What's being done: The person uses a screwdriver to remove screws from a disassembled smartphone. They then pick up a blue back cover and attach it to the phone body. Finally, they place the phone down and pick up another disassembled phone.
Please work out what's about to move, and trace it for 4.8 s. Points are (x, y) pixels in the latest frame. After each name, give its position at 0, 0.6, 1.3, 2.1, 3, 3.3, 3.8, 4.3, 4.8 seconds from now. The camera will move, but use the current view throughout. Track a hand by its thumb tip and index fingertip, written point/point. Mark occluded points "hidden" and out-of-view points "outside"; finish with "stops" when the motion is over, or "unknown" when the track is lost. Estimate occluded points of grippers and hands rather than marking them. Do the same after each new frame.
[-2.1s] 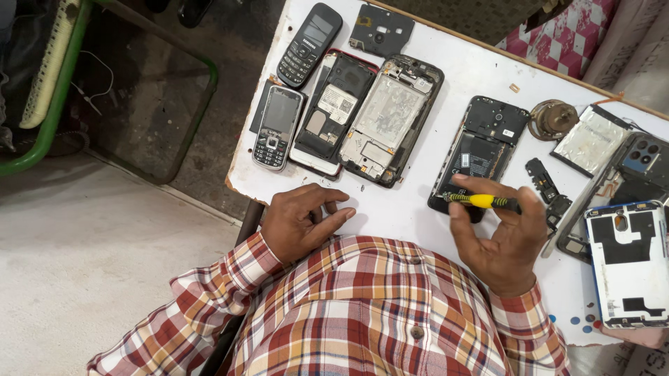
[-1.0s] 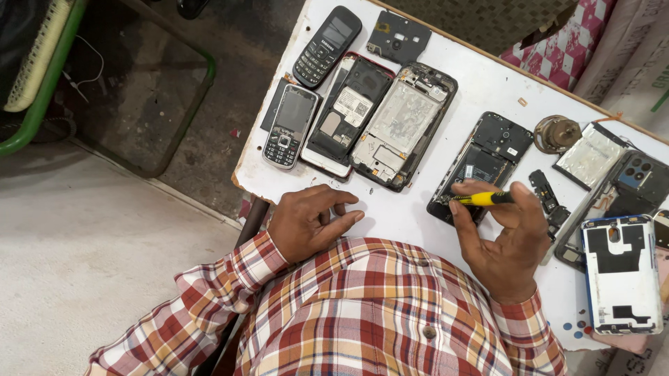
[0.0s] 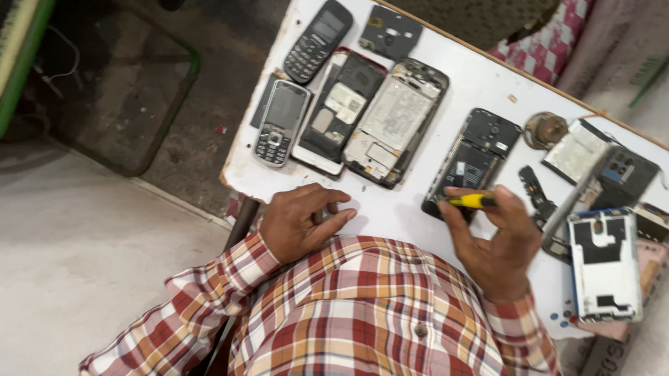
yellow and black screwdriver: (471, 201) (471, 203) (465, 206) (465, 210) (528, 228) (533, 229) (559, 232) (551, 231) (503, 207)
left hand: (350, 215)/(345, 199) (353, 215)/(347, 198) (349, 216)/(344, 201) (353, 211)/(350, 195) (494, 131)/(503, 94) (492, 134)/(499, 90) (471, 206)/(481, 167) (454, 229)/(467, 176) (508, 128)/(506, 89)
right hand: (446, 205)/(500, 184) (439, 198)/(492, 186) (437, 199)/(488, 184) (445, 204)/(497, 202) (518, 226)/(561, 206) (530, 224)/(547, 210) (554, 227)/(577, 220) (541, 224)/(567, 213) (507, 216)/(548, 198)

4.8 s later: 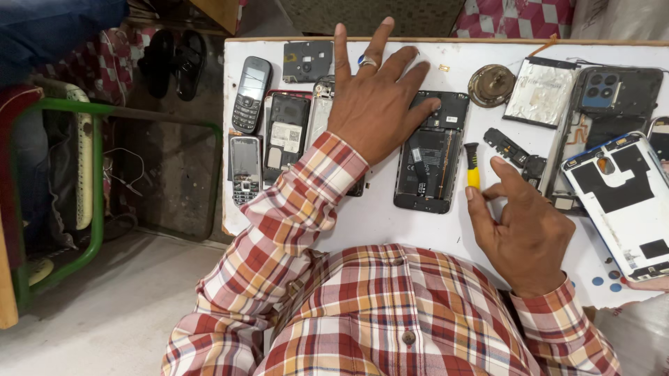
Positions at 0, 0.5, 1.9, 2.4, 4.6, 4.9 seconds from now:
black smartphone body with exposed battery: (431, 153) (425, 152) (435, 152) (434, 153) (463, 154) (448, 163)
left hand: (438, 102)/(423, 65) (434, 137)/(414, 87) (394, 172)/(407, 146) (388, 168)/(404, 144) (417, 216)/(424, 209) (412, 218)/(425, 198)
right hand: (473, 191)/(500, 160) (435, 216)/(450, 189) (473, 208)/(449, 172) (471, 209)/(450, 173) (450, 159)/(458, 128) (462, 210)/(460, 173)

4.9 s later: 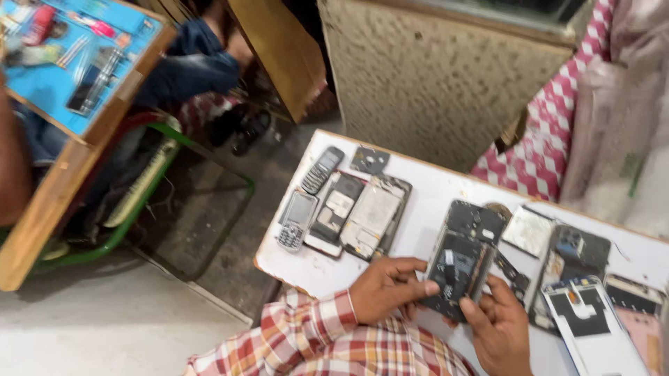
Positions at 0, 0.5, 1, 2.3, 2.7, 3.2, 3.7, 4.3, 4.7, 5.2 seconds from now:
left hand: (432, 288)/(442, 278) (427, 273)/(444, 269) (422, 267)/(441, 265) (420, 265)/(441, 265) (420, 266)/(443, 267) (421, 268)/(443, 268) (421, 266)/(442, 267) (419, 267)/(439, 269) (419, 269)/(436, 275) (419, 273)/(431, 282)
right hand: (466, 302)/(468, 273) (474, 293)/(469, 272) (479, 292)/(467, 272) (478, 293)/(467, 269) (479, 293)/(466, 270) (478, 294)/(468, 270) (477, 294)/(467, 270) (475, 295)/(465, 272) (473, 299)/(467, 275) (472, 299)/(464, 275)

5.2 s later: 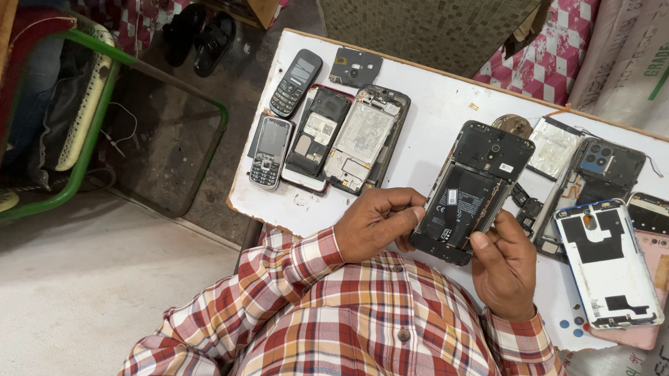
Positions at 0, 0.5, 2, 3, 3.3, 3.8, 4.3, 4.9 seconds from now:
black smartphone body with exposed battery: (471, 193) (471, 193) (447, 206) (459, 198) (462, 198) (458, 199) (440, 212) (451, 206)
left hand: (419, 211)/(433, 219) (419, 212)/(432, 218) (434, 229)/(428, 225) (435, 262)/(439, 211) (436, 237)/(445, 209) (433, 218)/(442, 204) (416, 189)/(404, 211) (430, 226)/(440, 175)
right hand: (478, 235)/(470, 207) (479, 236)/(471, 206) (459, 244)/(451, 219) (470, 240)/(460, 213) (472, 238)/(463, 210) (466, 239)/(457, 212) (453, 250)/(445, 226) (469, 245)/(457, 218)

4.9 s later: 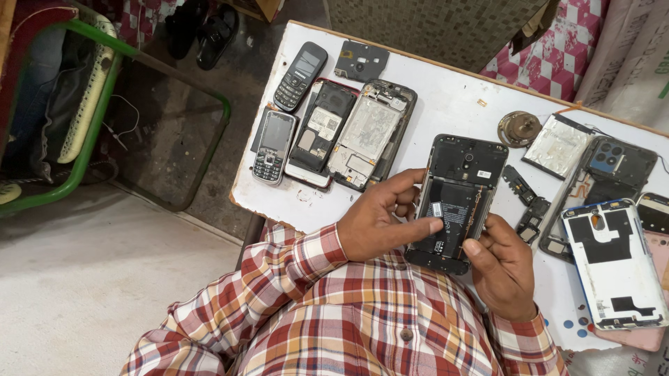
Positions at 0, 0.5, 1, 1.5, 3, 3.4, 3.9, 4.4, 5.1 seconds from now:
black smartphone body with exposed battery: (456, 205) (464, 222) (456, 214) (463, 197) (446, 212) (444, 211) (437, 213) (462, 199) (436, 193)
left hand: (434, 224)/(445, 173) (446, 247)/(460, 196) (440, 235)/(454, 183) (440, 236)/(438, 153) (424, 192)/(421, 185) (424, 192)/(422, 182) (424, 201)/(429, 184) (433, 193)/(442, 178) (419, 172)/(457, 181)
right hand: (473, 244)/(461, 217) (492, 231)/(482, 207) (470, 235)/(471, 201) (457, 245)/(481, 186) (448, 262)/(466, 199) (447, 261)/(466, 199) (437, 258)/(453, 206) (459, 248)/(481, 187) (492, 247)/(514, 215)

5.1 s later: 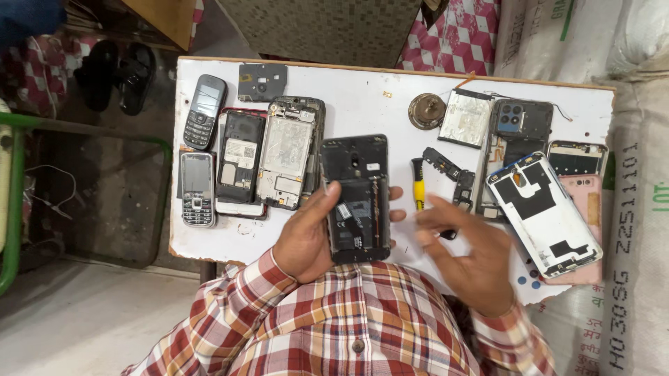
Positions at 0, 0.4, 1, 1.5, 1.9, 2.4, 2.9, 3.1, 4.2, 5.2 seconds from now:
black smartphone body with exposed battery: (356, 200) (343, 190) (345, 193) (355, 176) (344, 180) (369, 218) (368, 222) (373, 216) (386, 227) (403, 185)
blue phone back cover with white inside: (544, 214) (544, 214) (497, 206) (374, 210) (385, 203) (383, 217) (371, 223) (374, 218) (391, 236) (412, 185)
left hand: (332, 184)/(375, 182) (305, 169)/(365, 162) (314, 175)/(365, 164) (357, 207)/(378, 186) (359, 218)/(374, 191) (371, 227)/(381, 205) (382, 241)/(382, 220) (383, 248)/(383, 240) (370, 257)/(347, 262) (370, 264)/(370, 244)
right hand: (424, 236)/(437, 201) (504, 244)/(553, 196) (505, 216)/(495, 178) (368, 219)/(382, 173) (387, 210)/(403, 184) (400, 198)/(406, 164) (411, 181)/(396, 180) (419, 186)/(403, 181) (438, 200)/(421, 207) (407, 220)/(407, 208)

